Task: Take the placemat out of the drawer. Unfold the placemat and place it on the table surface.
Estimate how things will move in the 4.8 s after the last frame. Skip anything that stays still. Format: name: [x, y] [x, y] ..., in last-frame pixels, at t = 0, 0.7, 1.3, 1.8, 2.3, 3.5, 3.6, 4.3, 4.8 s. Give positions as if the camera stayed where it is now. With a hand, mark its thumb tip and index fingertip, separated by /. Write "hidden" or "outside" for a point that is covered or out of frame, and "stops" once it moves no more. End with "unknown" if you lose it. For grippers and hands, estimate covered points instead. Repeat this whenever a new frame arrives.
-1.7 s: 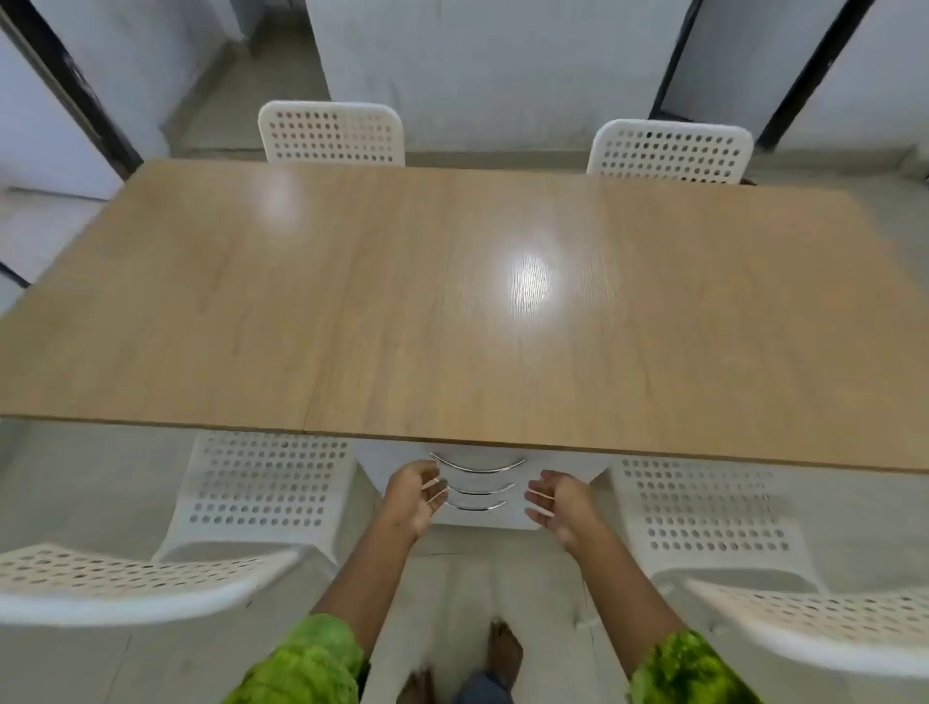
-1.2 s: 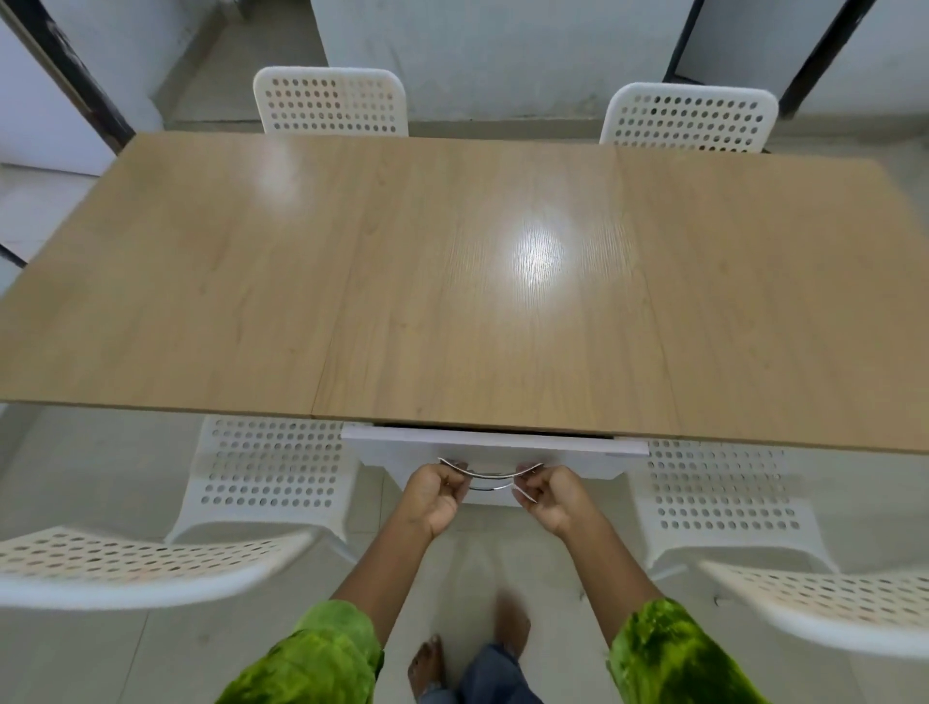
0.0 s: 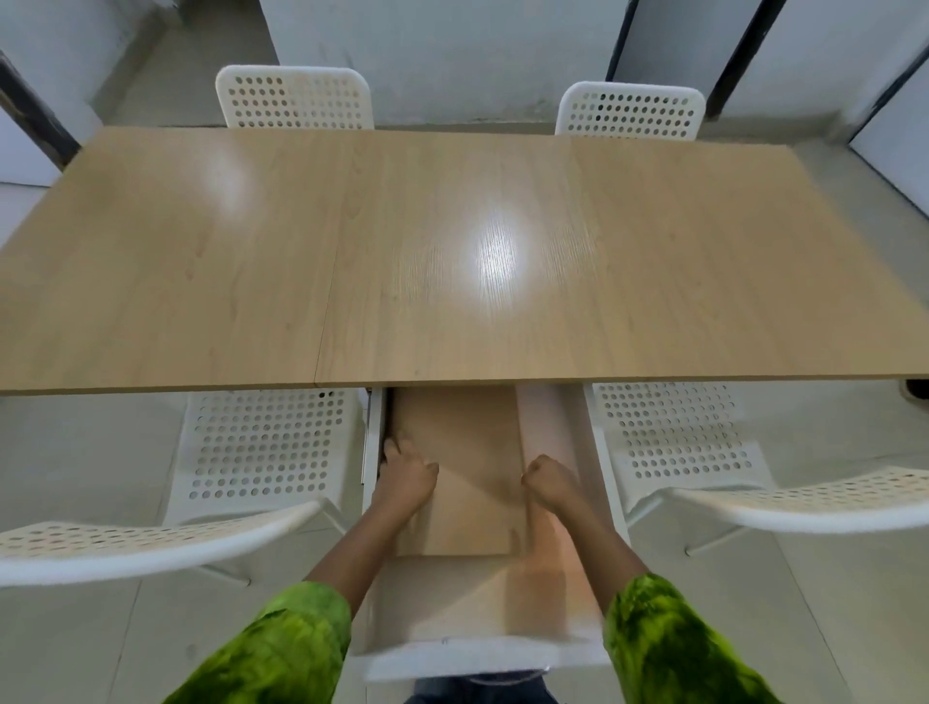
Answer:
tan placemat stack: [459, 472] [473, 504] [577, 558] [557, 387] [490, 276] [473, 249] [475, 252] [471, 257] [562, 272]
left hand: [432, 462]/[399, 429] [449, 491]/[421, 479] [505, 544]/[503, 530] [534, 353]/[457, 329] [426, 241]/[414, 179] [430, 340]/[439, 342] [426, 343]/[439, 341] [416, 342]/[416, 342] [448, 313]/[453, 303]
right hand: [527, 479]/[528, 480] [532, 505]/[534, 508] [646, 479]/[608, 477] [606, 312]/[591, 322] [530, 175]/[514, 191] [510, 247]/[492, 243] [494, 287]/[484, 283] [464, 337]/[462, 329] [488, 283]/[475, 295]

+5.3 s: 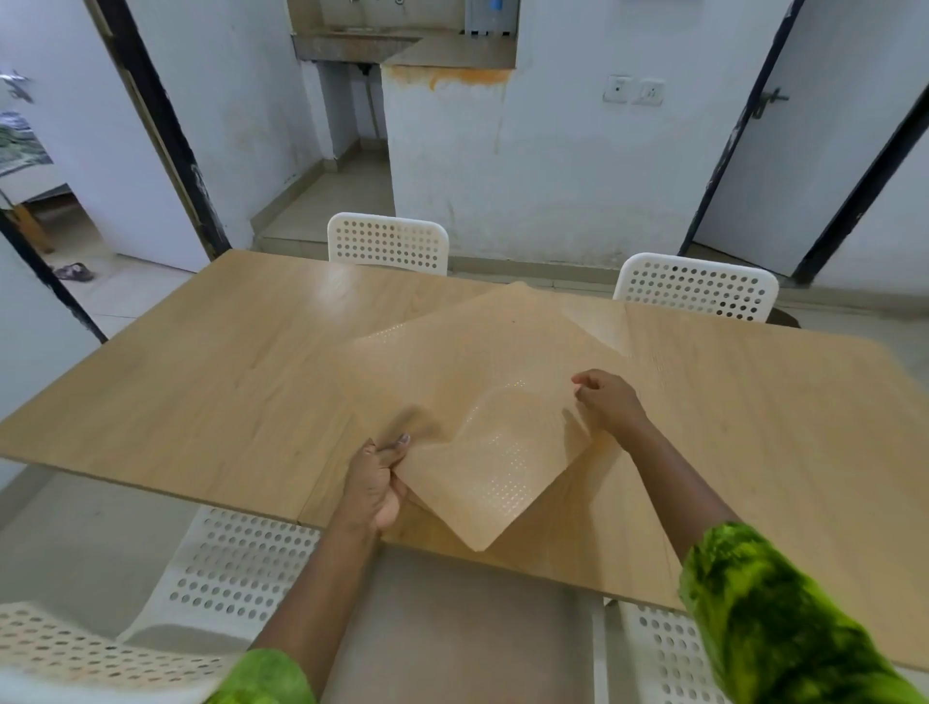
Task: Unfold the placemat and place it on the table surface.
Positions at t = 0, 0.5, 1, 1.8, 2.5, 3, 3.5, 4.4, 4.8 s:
tan placemat: [482, 406] [472, 455] [510, 474] outside [908, 554] [859, 544] stops
left hand: [413, 441]/[410, 432] [340, 479]/[353, 461] [337, 468]/[357, 452] [798, 510]/[737, 441] [746, 489]/[731, 447] [710, 506]/[683, 472] [702, 501]/[709, 504] [829, 473]/[796, 441] [784, 460]/[740, 421]
right hand: [582, 389]/[572, 379] [622, 409]/[661, 403] [720, 457]/[735, 461] outside outside outside outside [847, 472]/[839, 443] [920, 481]/[928, 457]

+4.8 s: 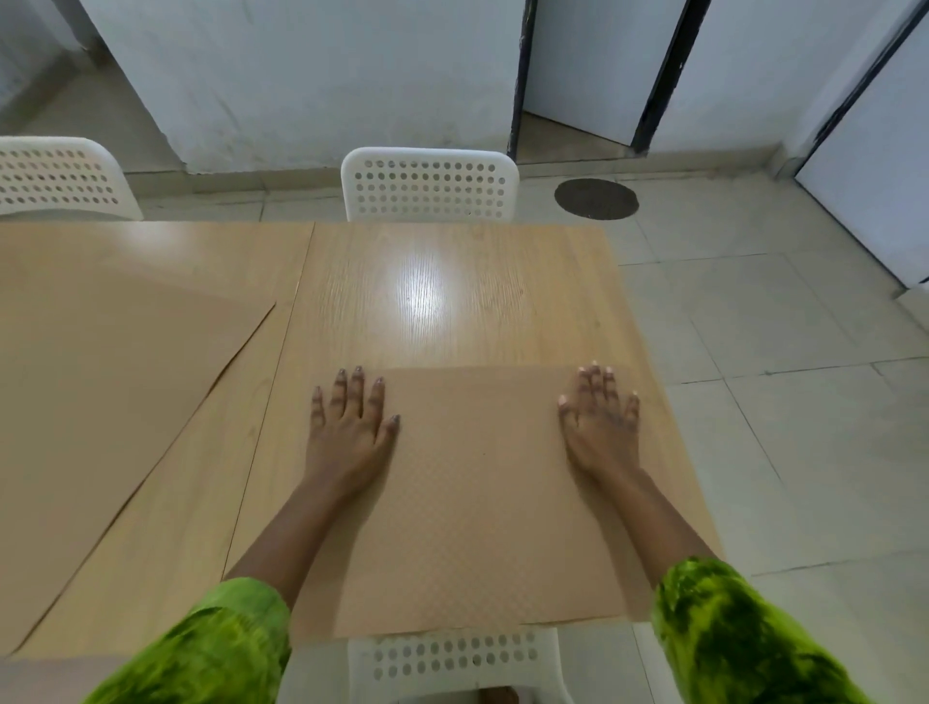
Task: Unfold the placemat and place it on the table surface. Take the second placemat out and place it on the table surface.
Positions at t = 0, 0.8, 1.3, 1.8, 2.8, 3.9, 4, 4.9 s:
left hand: [394, 417]/[375, 370] [368, 506]/[346, 451] [358, 516]/[335, 457] [230, 660]/[247, 604] [314, 677]/[320, 594] outside outside outside
right hand: [565, 400]/[586, 366] [611, 504]/[633, 456] [582, 512]/[599, 470] [471, 627]/[458, 583] [453, 626]/[457, 568] outside outside outside

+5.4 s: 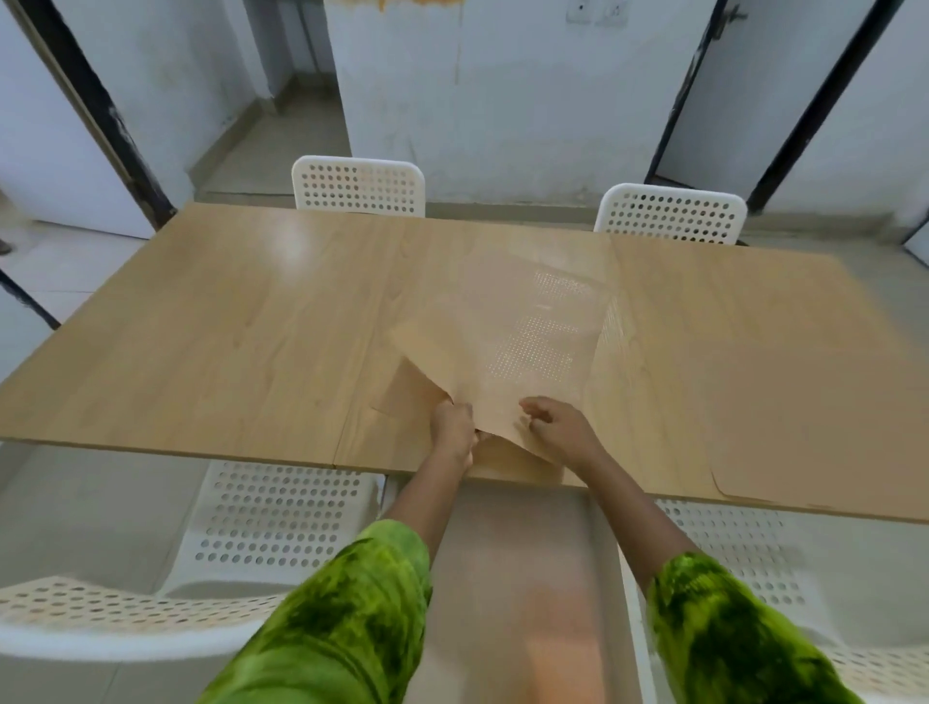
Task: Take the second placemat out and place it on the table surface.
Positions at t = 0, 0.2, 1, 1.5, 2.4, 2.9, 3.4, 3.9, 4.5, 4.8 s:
tan placemat: [505, 356] [492, 341] [107, 440] [90, 347] [177, 366] [174, 370] [168, 365] stops
left hand: [470, 410]/[478, 400] [431, 392]/[441, 367] outside outside [49, 371]/[61, 344] [41, 377]/[60, 352] [192, 328]/[207, 303] [157, 318]/[177, 295] [163, 386]/[188, 367] [124, 375]/[145, 352]
right hand: [530, 419]/[518, 403] [565, 367]/[554, 348] [347, 396]/[339, 386] [282, 359]/[277, 348] [310, 389]/[334, 387] [303, 391]/[328, 385] [206, 317]/[227, 298] [273, 319]/[300, 300] [168, 385]/[211, 372] [209, 376]/[262, 352]

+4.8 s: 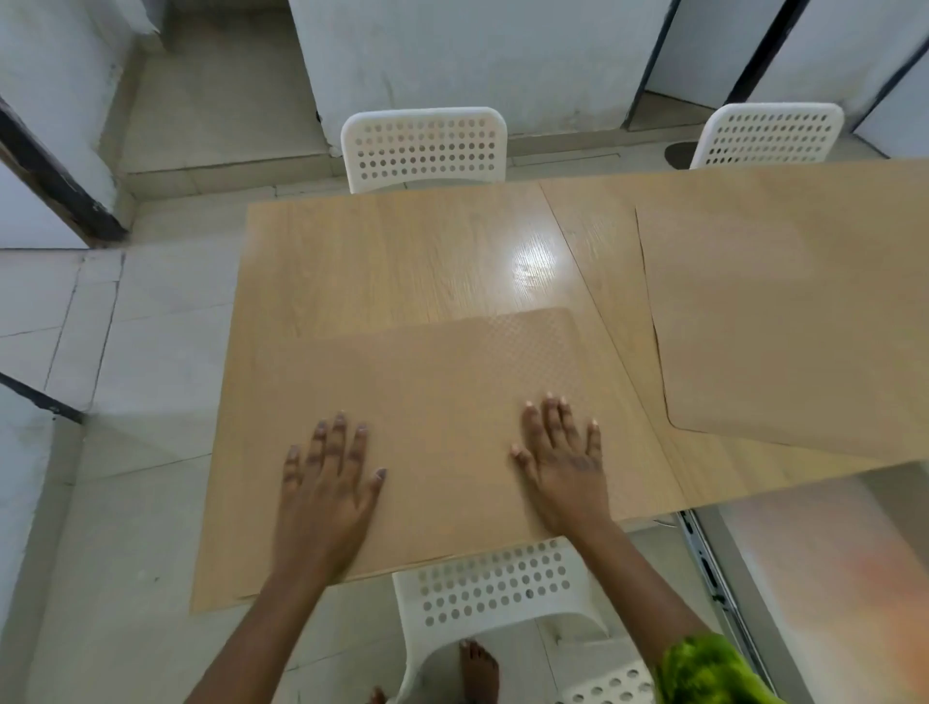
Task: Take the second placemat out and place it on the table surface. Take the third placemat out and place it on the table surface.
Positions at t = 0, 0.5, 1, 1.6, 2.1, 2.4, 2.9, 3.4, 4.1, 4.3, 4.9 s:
tan placemat stack: [777, 331] [777, 331] [777, 331] [777, 331] [710, 329] [738, 282] stops
tan placemat: hidden hidden hidden [782, 335] [798, 332] [807, 336] [759, 340] [600, 372] [71, 565] [70, 505] [49, 288]
left hand: [377, 468]/[356, 426] [337, 467]/[310, 421] [338, 455]/[308, 409] [660, 412]/[643, 383] [684, 408]/[690, 397] [765, 380]/[757, 378] [711, 367]/[712, 341] [457, 350]/[479, 320] outside outside outside
right hand: [520, 447]/[537, 395] [574, 436]/[585, 388] [582, 426]/[597, 386] [761, 433]/[739, 405] [741, 427]/[734, 405] [751, 411]/[737, 393] [819, 380]/[786, 363] [775, 300]/[794, 280] [363, 408]/[361, 418] [311, 374]/[306, 382] [241, 257]/[230, 256]

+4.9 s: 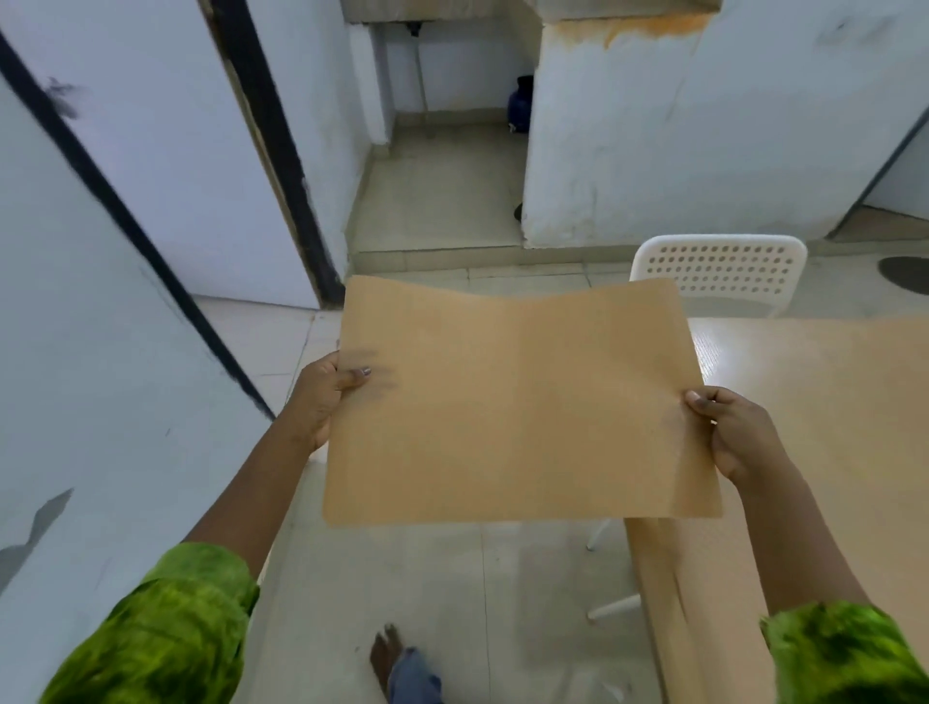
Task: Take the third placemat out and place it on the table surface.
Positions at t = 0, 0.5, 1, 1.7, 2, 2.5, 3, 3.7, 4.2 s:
tan placemat: [520, 406] [534, 316] [643, 264] [707, 251] [738, 288] [738, 347] [743, 363] [754, 370] [755, 375]
left hand: [371, 371]/[375, 355] [437, 262]/[450, 249] [568, 195]/[584, 185] [727, 175]/[741, 168] [825, 217]/[844, 214] [844, 315]/[888, 332] [837, 340]/[887, 348] [850, 344]/[902, 362] [845, 347]/[897, 368]
right hand: [684, 397]/[687, 398] [670, 370]/[666, 367] [756, 332]/[754, 323] [715, 340]/[712, 327] [689, 373]/[690, 356] [629, 366]/[633, 356] [635, 354]/[625, 383] [637, 356]/[634, 386] [638, 352]/[629, 376]

